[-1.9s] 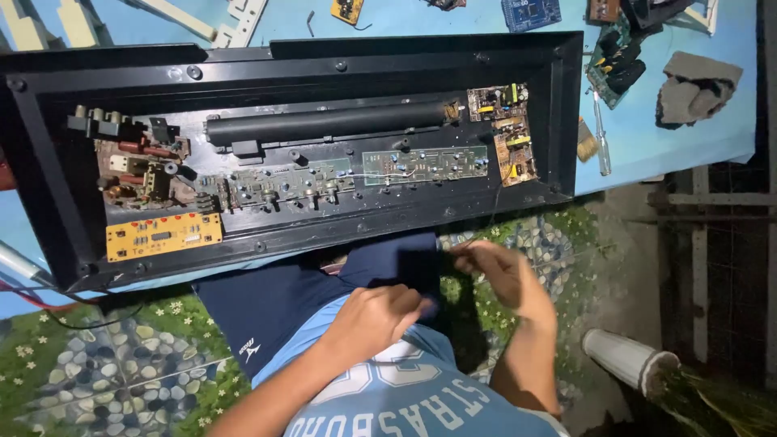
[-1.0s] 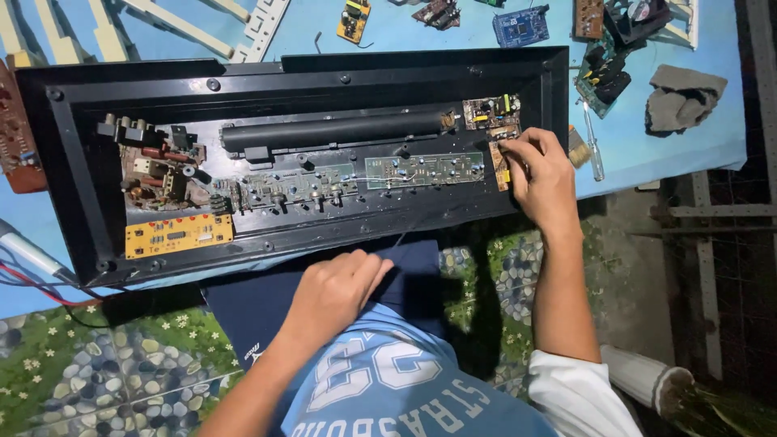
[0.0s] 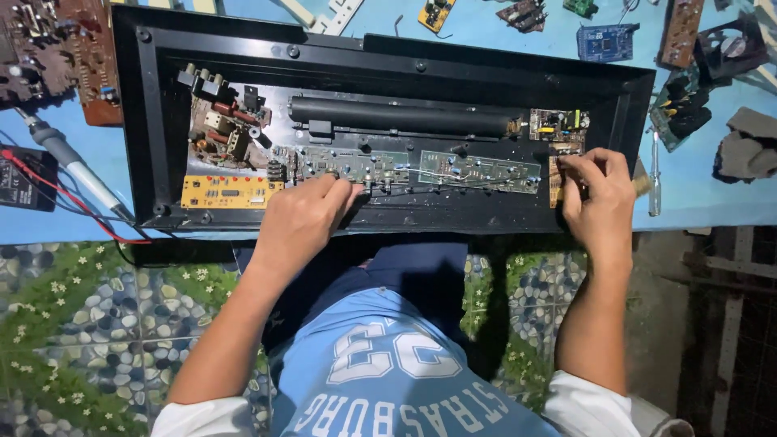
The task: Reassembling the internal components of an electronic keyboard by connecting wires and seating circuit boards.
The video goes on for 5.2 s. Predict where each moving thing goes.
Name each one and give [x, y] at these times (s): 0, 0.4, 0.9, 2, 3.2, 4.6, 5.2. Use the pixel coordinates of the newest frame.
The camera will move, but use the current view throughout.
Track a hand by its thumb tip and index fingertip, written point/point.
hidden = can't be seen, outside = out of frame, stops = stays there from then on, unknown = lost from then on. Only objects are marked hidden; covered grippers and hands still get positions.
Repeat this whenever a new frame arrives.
thin black wire: [455, 180] [436, 185] [384, 210] [413, 224] [405, 213] [382, 195] [377, 199]
left hand: [354, 187]/[333, 199] [378, 204]/[353, 221] [377, 212]/[359, 221] [380, 215]/[363, 222] [379, 214]/[362, 222] [371, 208]/[366, 182] [364, 203]/[371, 197]
right hand: [571, 177]/[566, 159] [498, 175]/[491, 156] [381, 189]/[370, 172] [438, 185]/[432, 162] [416, 191]/[413, 164] [399, 198]/[394, 196] [389, 204]/[384, 203]

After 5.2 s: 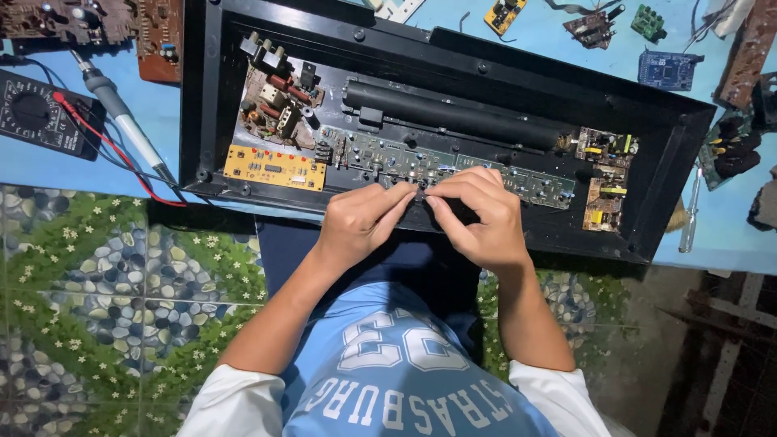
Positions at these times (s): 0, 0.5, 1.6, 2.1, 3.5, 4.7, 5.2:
thin black wire: [422, 189] [398, 180] [387, 159] [413, 170] [393, 164] [438, 160] [405, 155]
left hand: [408, 192]/[417, 187] [354, 183]/[361, 177] [349, 178]/[349, 159] [345, 177]/[346, 161] [350, 173]/[353, 157] stops
right hand: [434, 196]/[428, 195] [440, 186]/[434, 183] [426, 159]/[424, 156] [480, 171]/[477, 168] [425, 169]/[424, 167] [524, 157]/[523, 155] [459, 156]/[456, 156]

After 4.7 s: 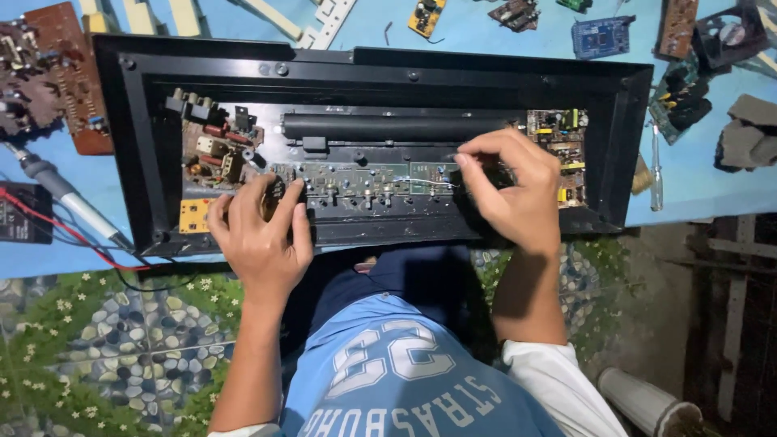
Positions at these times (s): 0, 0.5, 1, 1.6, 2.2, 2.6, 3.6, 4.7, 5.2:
thin black wire: [382, 172] [349, 173] [342, 173] [345, 185] [348, 186] [347, 187] [346, 189] [327, 189] [326, 187]
left hand: [300, 198]/[301, 183] [296, 200]/[299, 182] [295, 202]/[298, 186] [295, 203]/[298, 186] [295, 206]/[299, 187] [295, 207]/[298, 188] [295, 209]/[298, 191] [290, 210]/[289, 194] [289, 211]/[288, 193]
right hand: [463, 154]/[461, 153] [401, 165]/[398, 166] [388, 165]/[383, 166] [395, 180]/[392, 181] [402, 181]/[399, 180] [400, 181]/[398, 181] [397, 184]/[397, 183] [371, 176]/[369, 178] [367, 175]/[365, 176]

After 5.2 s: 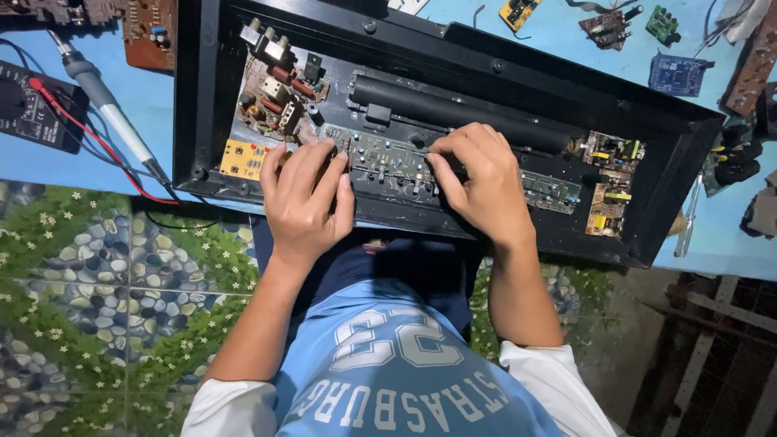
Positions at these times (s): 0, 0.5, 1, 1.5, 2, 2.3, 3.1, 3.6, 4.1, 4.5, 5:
thin black wire: [388, 155] [387, 153] [397, 156] [396, 159] [408, 157] [421, 157] [415, 159] [394, 167] [389, 172] stops
left hand: [346, 171]/[347, 152] [345, 171]/[346, 149] [368, 183]/[372, 159] [366, 185]/[371, 164] [372, 183]/[370, 160] [370, 183]/[372, 161] [370, 181]/[373, 160] [348, 183]/[354, 171] stops
right hand: [432, 152]/[430, 153] [429, 151]/[427, 151] [426, 151]/[422, 151] [425, 154]/[421, 154] [450, 151]/[447, 149] [479, 154]/[476, 153] [462, 157]/[458, 155] [439, 157]/[435, 155] [430, 165]/[424, 162] [429, 170]/[424, 168] [438, 171]/[432, 169]

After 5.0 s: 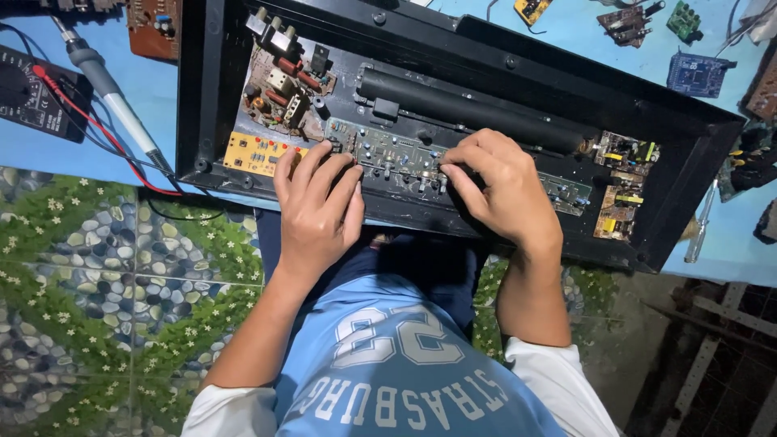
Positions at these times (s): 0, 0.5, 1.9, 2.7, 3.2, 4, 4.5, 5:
right hand: [449, 165]/[443, 163] [448, 170]/[445, 167] [441, 163]/[435, 160] [440, 161]/[429, 158] [433, 161]/[421, 158] [441, 156]/[430, 153] [437, 152]/[433, 152] [430, 147]/[430, 147]

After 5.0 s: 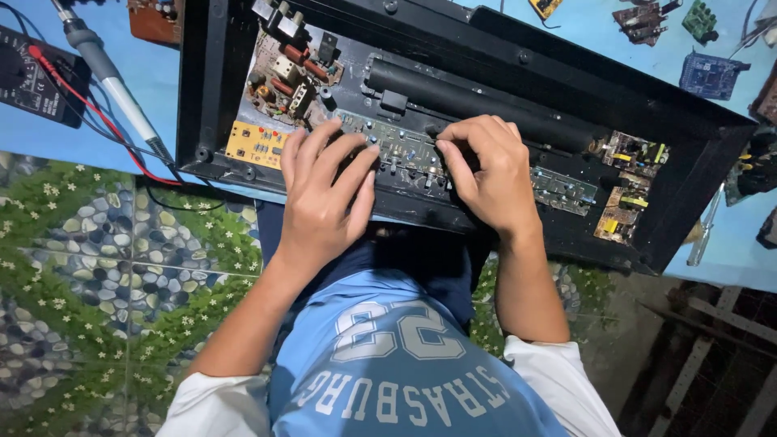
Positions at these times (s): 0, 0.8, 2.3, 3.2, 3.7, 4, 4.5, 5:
thin black wire: [409, 146] [439, 134] [450, 142] [431, 147] [431, 155] [430, 156] [430, 157] [440, 158]
left hand: [372, 165]/[379, 145] [418, 157]/[424, 122] [418, 168]/[410, 130] [371, 173]/[371, 146] [390, 178]/[391, 159] [387, 176]/[392, 157] [382, 176]/[391, 157] [405, 180]/[412, 161]
right hand: [441, 140]/[441, 140] [459, 134]/[457, 133] [493, 144]/[488, 143] [490, 151]/[490, 145] [469, 149]/[469, 150] [470, 154]/[470, 155] stops

